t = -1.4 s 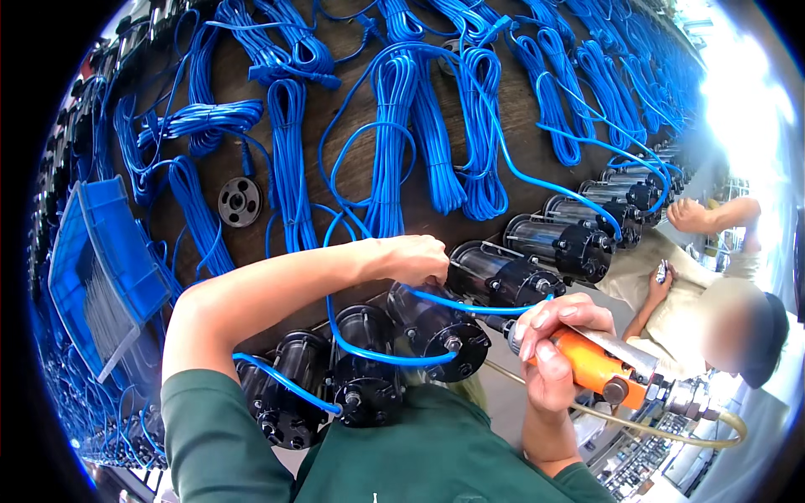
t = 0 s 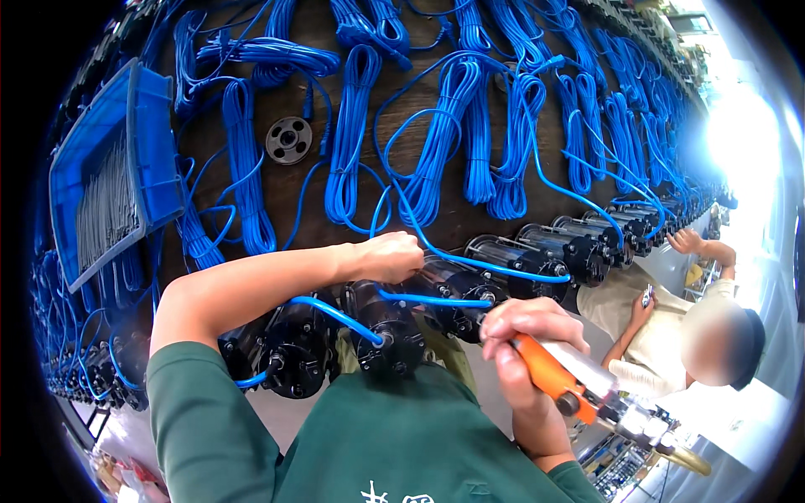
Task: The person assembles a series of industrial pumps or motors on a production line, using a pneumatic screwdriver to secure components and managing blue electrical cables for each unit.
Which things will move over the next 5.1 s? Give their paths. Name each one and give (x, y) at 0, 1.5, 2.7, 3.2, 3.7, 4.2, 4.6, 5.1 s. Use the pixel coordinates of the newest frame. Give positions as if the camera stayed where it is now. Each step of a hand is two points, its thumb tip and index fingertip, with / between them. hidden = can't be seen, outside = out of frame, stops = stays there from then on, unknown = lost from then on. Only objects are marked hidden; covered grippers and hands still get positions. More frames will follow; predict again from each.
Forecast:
orange pneumatic screwdriver with air hose: (553, 370) (632, 370) (552, 334) (500, 291) (521, 355) (594, 279) (539, 275) (607, 312)
left hand: (413, 272)/(404, 268) (454, 276)/(465, 273) (462, 286)/(399, 280) (469, 282)/(418, 266) (463, 278)/(410, 265) (453, 312)/(433, 313) (473, 289)/(462, 278) (462, 277)/(456, 266)
right hand: (503, 343)/(515, 317) (614, 361)/(627, 338) (514, 344)/(508, 329) (453, 293)/(444, 280) (473, 363)/(455, 353) (547, 300)/(558, 286) (513, 288)/(523, 276) (575, 326)/(586, 305)

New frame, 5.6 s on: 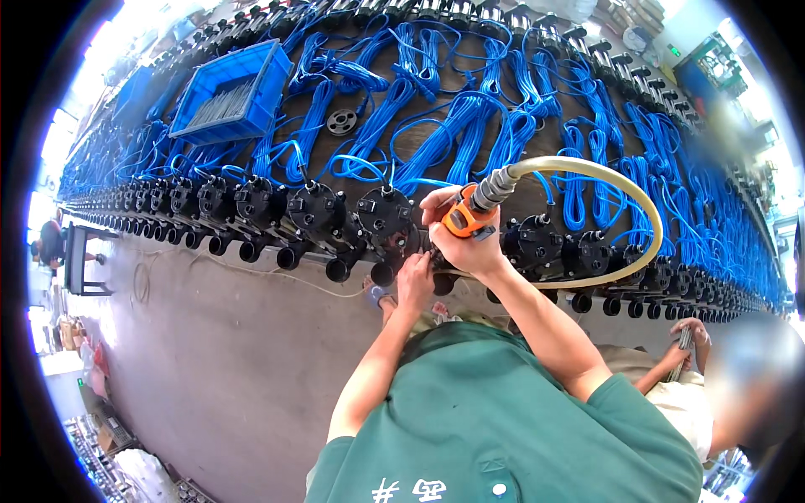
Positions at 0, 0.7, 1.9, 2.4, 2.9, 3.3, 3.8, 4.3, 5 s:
orange pneumatic screwdriver with air hose: (468, 215) (612, 240) (529, 205) (525, 166) (463, 193) (473, 193) (688, 297) (611, 270) (562, 243)
left hand: (428, 264)/(429, 255) (462, 142)/(463, 141) (447, 236)/(454, 239) (430, 240)/(437, 240) (434, 240)/(432, 239) (430, 224)/(430, 223) (435, 263)/(443, 257) (463, 263)/(471, 259) (470, 265)/(477, 259)
right hand: (433, 223)/(429, 203) (570, 222)/(581, 195) (501, 192)/(511, 181) (493, 182)/(517, 155) (438, 185)/(442, 171) (441, 183)/(440, 174) (656, 292)/(695, 242) (579, 263)/(589, 224) (533, 237)/(537, 203)

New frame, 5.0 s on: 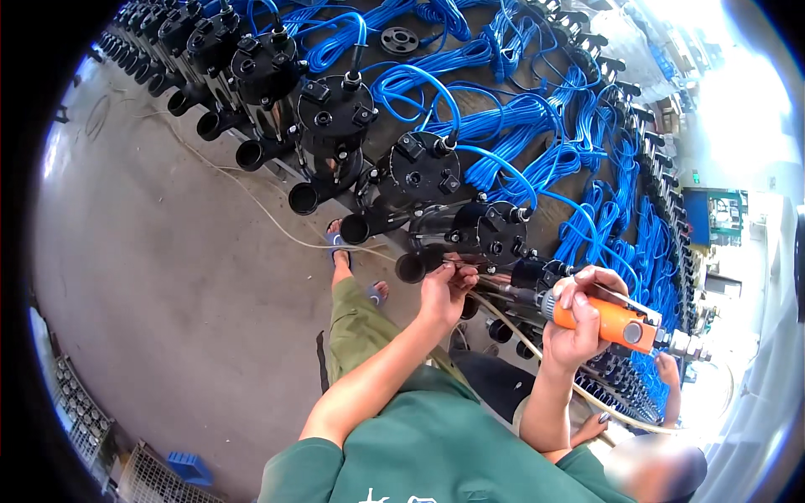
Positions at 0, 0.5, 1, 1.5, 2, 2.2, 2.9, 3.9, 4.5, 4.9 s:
orange pneumatic screwdriver with air hose: (606, 321) (576, 291) (615, 288) (568, 188) (533, 244) (507, 226) (575, 212) (572, 296) (617, 380) (655, 352)
left hand: (447, 263)/(458, 262) (437, 268)/(438, 269) (465, 275)/(449, 199) (470, 277)/(461, 203) (452, 261)/(438, 208) (444, 248)/(433, 209) (442, 270)/(438, 252) (454, 278)/(457, 272) (531, 207)/(529, 205) (496, 263)/(499, 273)
right hand: (581, 298)/(603, 268) (546, 272)/(561, 244) (583, 263)/(604, 215) (530, 171)/(542, 144) (484, 225)/(491, 199) (484, 216)/(495, 179) (556, 204)/(573, 186) (551, 284)/(564, 264) (600, 346)/(623, 326) (633, 334)/(649, 330)

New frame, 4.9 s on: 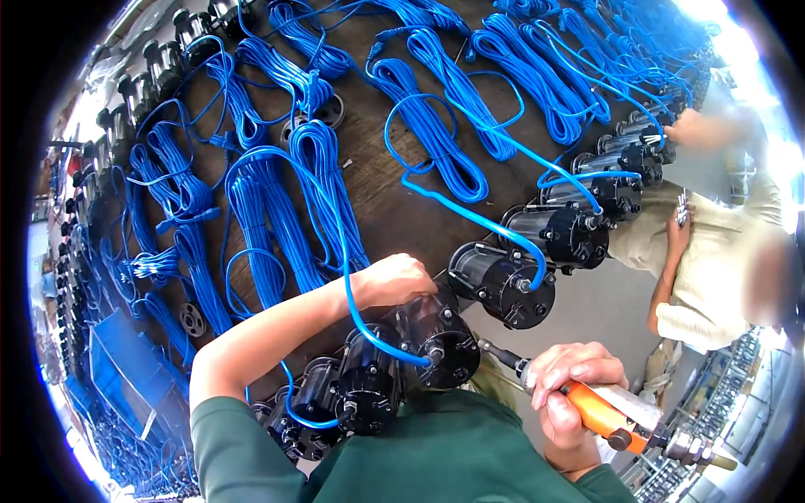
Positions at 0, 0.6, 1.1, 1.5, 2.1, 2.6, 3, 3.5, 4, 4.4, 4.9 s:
orange pneumatic screwdriver with air hose: (597, 410) (525, 359) (549, 475) (448, 435) (667, 487) (671, 417) (599, 370) (580, 329) (540, 369) (548, 435) (403, 360)
left hand: (419, 295)/(432, 290) (417, 295)/(426, 290) (397, 318)/(395, 316) (400, 316)/(397, 313) (362, 441)/(355, 441) (467, 315)/(478, 307) (457, 294)/(462, 289) (457, 297)/(465, 297) (458, 319)/(458, 317) (466, 313)/(390, 320) (466, 308)/(396, 308)
right hand: (551, 392)/(578, 367) (479, 336)/(481, 308) (504, 435)/(527, 413) (407, 403)/(394, 394) (639, 480)/(678, 448) (664, 411)/(684, 407) (574, 368)/(562, 346) (538, 332)/(531, 310) (497, 375)/(485, 371) (493, 427)/(464, 425) (376, 365)/(351, 365)

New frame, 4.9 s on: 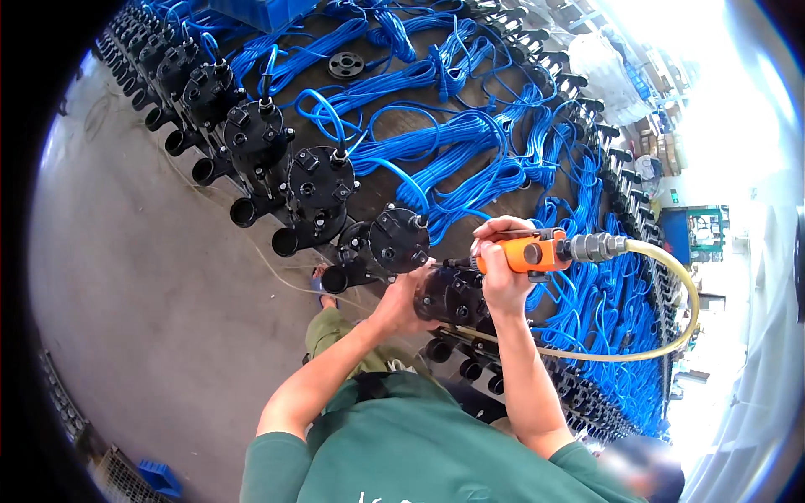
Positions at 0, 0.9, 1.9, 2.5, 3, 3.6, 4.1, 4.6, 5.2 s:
orange pneumatic screwdriver with air hose: (518, 254) (563, 290) (568, 380) (530, 351) (614, 421) (606, 381) (578, 361) (617, 376) (572, 347)
left hand: (437, 322)/(427, 261) (428, 307)/(404, 276) (435, 330)/(435, 323) (426, 325)/(426, 318) (497, 274)/(498, 272) (460, 310)/(464, 313) (444, 300)/(453, 306) (440, 304)/(445, 303) (442, 302)/(445, 301)
right hand: (486, 240)/(497, 219) (541, 276)/(551, 266) (545, 366)/(566, 344) (505, 343)/(516, 328) (600, 399)/(615, 389) (587, 357)/(598, 351) (561, 336)/(571, 329) (587, 356)/(608, 342) (546, 319)/(560, 308)

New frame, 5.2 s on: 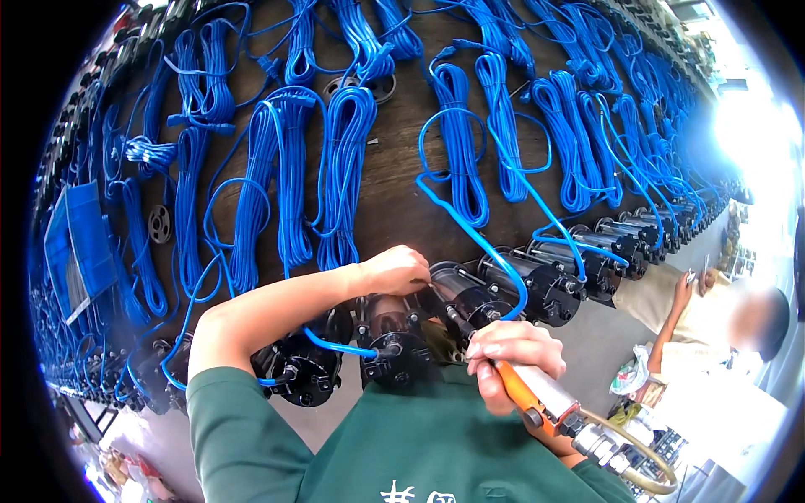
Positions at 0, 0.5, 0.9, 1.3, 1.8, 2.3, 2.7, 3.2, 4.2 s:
orange pneumatic screwdriver with air hose: (528, 392) (524, 380) (678, 448) (634, 392) (604, 363) (576, 348) (597, 390) (530, 348) (541, 267)
left hand: (421, 286)/(424, 281) (399, 251)/(397, 245) (497, 380)/(497, 376) (480, 299)/(493, 297) (473, 284)/(482, 286) (470, 300)/(474, 296) (493, 309)/(435, 281) (490, 298)/(436, 284) (469, 290)/(430, 289)
right hand: (482, 357)/(489, 342) (471, 348)/(465, 334) (667, 438)/(708, 434) (632, 386)/(660, 369) (578, 353)/(589, 332) (539, 347)/(543, 336) (548, 378)/(554, 361) (480, 345)/(471, 328) (515, 288)/(519, 278)

